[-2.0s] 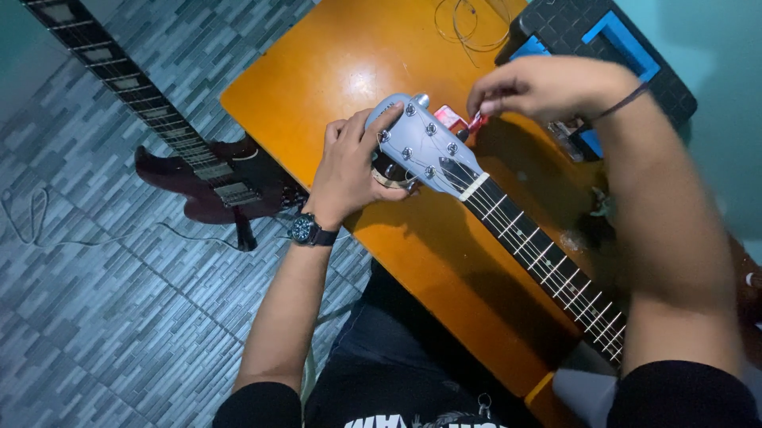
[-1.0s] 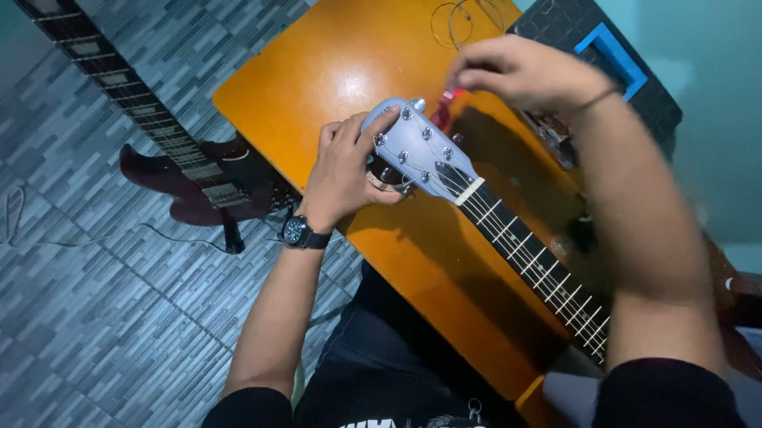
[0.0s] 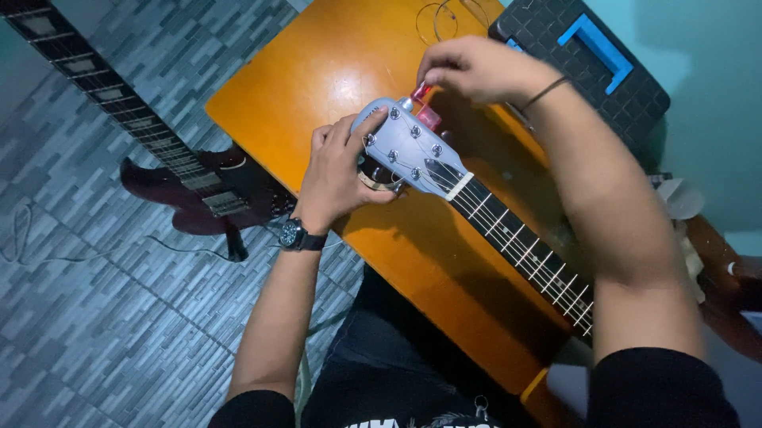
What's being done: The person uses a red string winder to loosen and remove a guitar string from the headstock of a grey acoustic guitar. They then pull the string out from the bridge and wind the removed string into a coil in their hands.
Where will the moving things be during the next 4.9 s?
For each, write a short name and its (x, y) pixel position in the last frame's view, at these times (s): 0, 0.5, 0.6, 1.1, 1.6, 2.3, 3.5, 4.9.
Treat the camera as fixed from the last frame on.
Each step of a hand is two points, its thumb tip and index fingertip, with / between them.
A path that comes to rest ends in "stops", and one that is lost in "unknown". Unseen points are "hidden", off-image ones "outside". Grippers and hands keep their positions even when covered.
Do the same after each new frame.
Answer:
red string winder: (423, 105) (426, 103) (426, 106) (436, 93) (464, 120) (448, 136) (440, 122) (451, 137)
left hand: (400, 193)/(383, 109) (399, 192)/(382, 110) (402, 193)/(382, 110) (410, 203)/(376, 112) (420, 200)/(397, 127) (420, 203)/(397, 133) (420, 191)/(397, 133) (418, 187)/(398, 132)
right hand: (428, 79)/(422, 85) (434, 77)/(428, 84) (433, 82)/(420, 90) (444, 76)/(437, 71) (469, 112)/(461, 99) (459, 144)/(452, 143) (445, 96)/(437, 96) (468, 138)/(458, 136)

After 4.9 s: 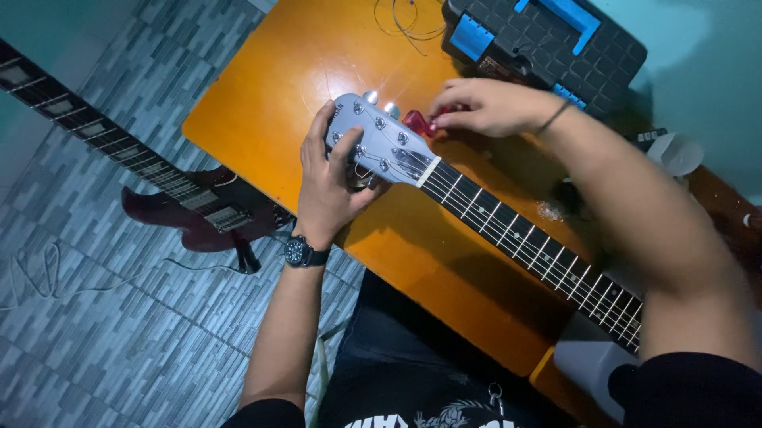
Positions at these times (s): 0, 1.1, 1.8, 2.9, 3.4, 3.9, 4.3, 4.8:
red string winder: (421, 124) (431, 127) (425, 111) (436, 123) (431, 122) (455, 111) (491, 106) (486, 122)
right hand: (437, 122)/(430, 122) (448, 125)/(440, 128) (438, 93)/(424, 93) (453, 113)/(446, 121) (439, 123)/(435, 125) (477, 111)/(464, 108) (500, 118)/(485, 103) (491, 161)/(482, 136)

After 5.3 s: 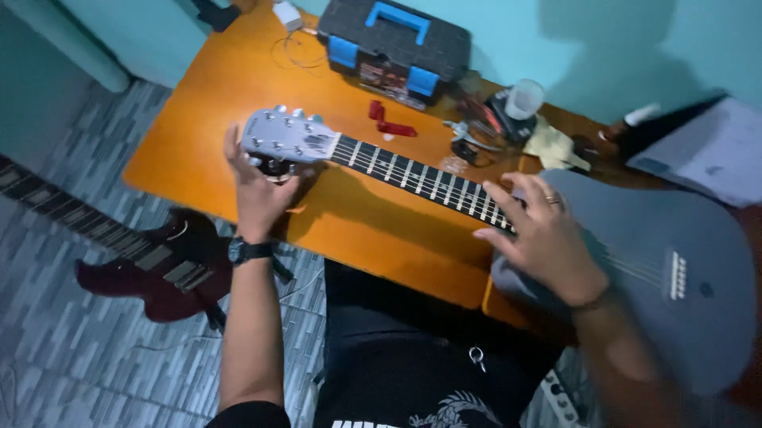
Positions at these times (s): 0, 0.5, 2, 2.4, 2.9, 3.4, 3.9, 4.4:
left hand: (299, 170)/(227, 125) (310, 171)/(225, 123) (290, 159)/(288, 151) (295, 161)/(288, 154) (309, 175)/(280, 162) (403, 194)/(396, 198) (400, 206)/(398, 187) (422, 295)/(401, 308)
right hand: (479, 234)/(483, 184) (481, 227)/(478, 181) (502, 228)/(507, 223) (500, 233)/(505, 227) (504, 255)/(522, 233) (526, 304)/(547, 276) (533, 321)/(543, 292) (629, 220)/(619, 202)

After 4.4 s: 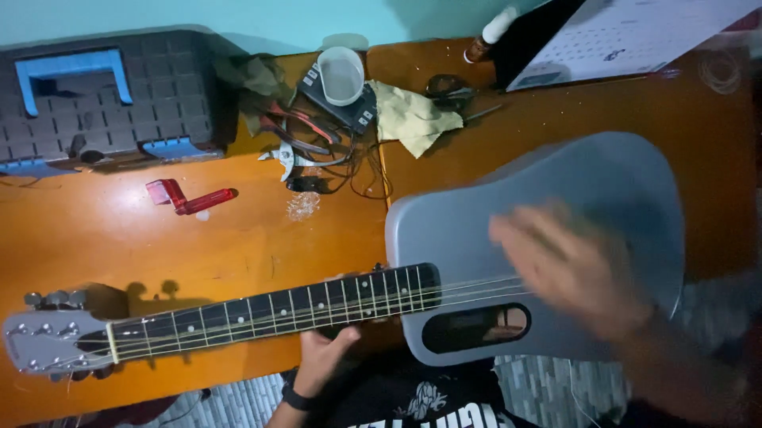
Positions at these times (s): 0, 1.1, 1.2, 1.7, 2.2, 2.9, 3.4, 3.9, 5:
black-handled pliers: hidden (439, 167) (398, 204) (75, 410) (73, 356) (68, 334) (56, 334) (67, 367) outside
left hand: (355, 330)/(341, 355) (371, 324)/(385, 319) (360, 317)/(356, 301) outside (60, 421)/(63, 416) (42, 420)/(46, 414) (64, 394)/(60, 399) outside (577, 345)/(594, 329)
right hand: (512, 239)/(493, 225) (467, 197)/(458, 173) (406, 240)/(408, 190) outside/(91, 394) (112, 349)/(69, 346) (110, 328)/(77, 324) (63, 348)/(83, 323) (102, 333)/(78, 356) outside

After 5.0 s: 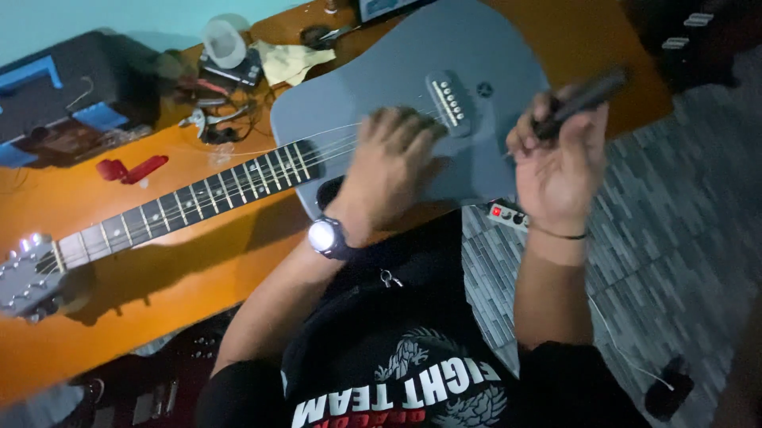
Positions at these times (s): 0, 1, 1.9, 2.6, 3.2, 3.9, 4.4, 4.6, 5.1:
black-handled pliers: (571, 107) (508, 132) (478, 125) (500, 120) (499, 106) (305, 30) (204, 22) (215, 116) hidden
thin metal guitar string: (280, 145) (280, 145) (280, 145) (280, 145) (273, 137) (253, 93) (172, 160) (127, 158) (121, 151)
left hand: (435, 158)/(440, 135) (439, 128)/(449, 111) (460, 103)/(457, 117) (458, 102)/(474, 97) (454, 106)/(466, 93) (210, 87)/(213, 95) (89, 169)/(99, 173) (75, 189)/(99, 178) (105, 216)/(73, 229)
right hand: (585, 115)/(564, 94) (511, 150)/(500, 131) (502, 143)/(496, 146) (500, 137)/(500, 114) (511, 115)/(492, 89) (295, 42)/(310, 42) (199, 34)/(179, 13) (216, 106)/(218, 109) (175, 160)/(75, 117)

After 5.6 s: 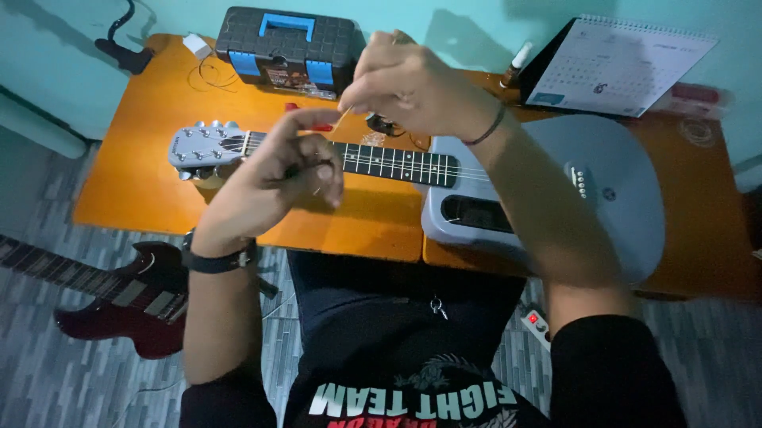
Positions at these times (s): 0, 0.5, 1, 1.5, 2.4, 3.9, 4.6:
thin metal guitar string: (341, 119) (350, 133) (399, 179) (377, 197) (324, 157) (388, 127) (394, 130)
left hand: (324, 172)/(340, 125) (273, 193)/(292, 203) (383, 198)/(407, 204) (327, 212)/(343, 230) (247, 198)/(271, 204) (394, 194)/(397, 205) (401, 187)/(402, 196)
right hand: (354, 109)/(346, 107) (372, 129)/(356, 112) (401, 212)/(405, 208) (445, 178)/(422, 162) (415, 124)/(413, 140) (430, 151)/(420, 152) (431, 161)/(419, 159)

